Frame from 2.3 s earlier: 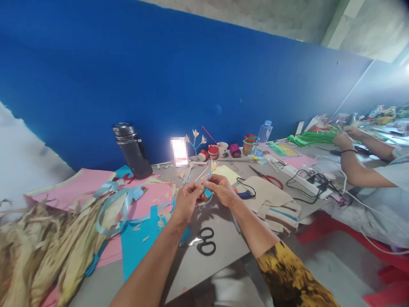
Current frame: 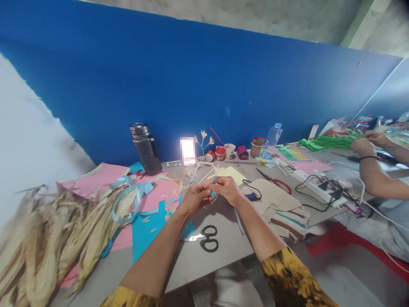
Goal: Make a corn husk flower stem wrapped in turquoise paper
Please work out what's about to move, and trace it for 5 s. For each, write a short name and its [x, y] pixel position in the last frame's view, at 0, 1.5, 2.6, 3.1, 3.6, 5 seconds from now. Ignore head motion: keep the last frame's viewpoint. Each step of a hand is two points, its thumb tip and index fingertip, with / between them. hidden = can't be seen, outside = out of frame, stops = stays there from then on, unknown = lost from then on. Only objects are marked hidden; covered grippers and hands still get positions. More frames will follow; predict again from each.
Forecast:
corn husk flower stem with turquoise paper wrap: [212, 184] [202, 183] stops
left hand: [215, 191]/[212, 191] [204, 184]/[200, 184] [206, 183]/[201, 188] stops

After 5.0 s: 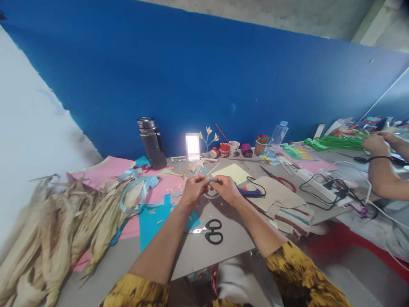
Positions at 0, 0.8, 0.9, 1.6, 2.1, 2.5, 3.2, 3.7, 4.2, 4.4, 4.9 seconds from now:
left hand: [212, 178]/[208, 183] [212, 178]/[208, 183] [212, 178]/[208, 183] [207, 173]/[205, 178] [207, 173]/[203, 178] [207, 174]/[203, 177] [211, 177]/[208, 181] [203, 171]/[199, 175] [204, 171]/[200, 177] [207, 173]/[203, 179] [209, 174]/[206, 179]
right hand: [210, 184]/[213, 189] [210, 184]/[213, 189] [210, 184]/[213, 189] [210, 184]/[213, 189] [210, 182]/[211, 189] [212, 184]/[212, 188] [207, 184]/[210, 186] [210, 183]/[209, 189] [211, 175]/[208, 183] [208, 181]/[208, 187] [207, 185]/[208, 193]

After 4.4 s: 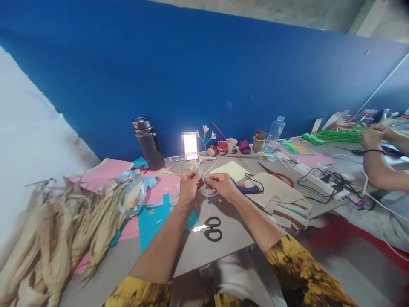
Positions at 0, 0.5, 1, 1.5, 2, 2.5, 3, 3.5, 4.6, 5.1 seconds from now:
right hand: [205, 179]/[206, 185] [205, 183]/[206, 191] [209, 184]/[208, 188] [211, 180]/[210, 185] [209, 182]/[212, 187] [210, 181]/[212, 183] [209, 179]/[210, 185] [210, 180]/[210, 185] [244, 194]/[239, 188] [248, 198]/[235, 190]

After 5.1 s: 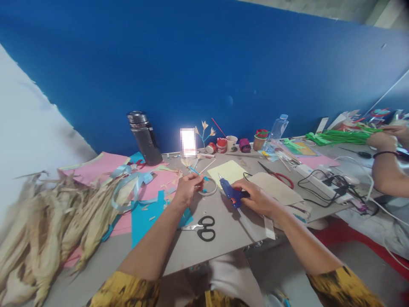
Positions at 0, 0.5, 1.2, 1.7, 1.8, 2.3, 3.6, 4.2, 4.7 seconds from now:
blue hot glue gun: [231, 194] [221, 197] [224, 195] [230, 191] [231, 186] [228, 183] [225, 183] stops
right hand: [244, 199]/[231, 190] [232, 204]/[222, 194] [232, 202]/[225, 195] [238, 198]/[231, 189] [238, 194]/[234, 188] [230, 188]/[226, 180] [217, 181]/[215, 183] [216, 191]/[214, 192] [211, 171]/[210, 174]

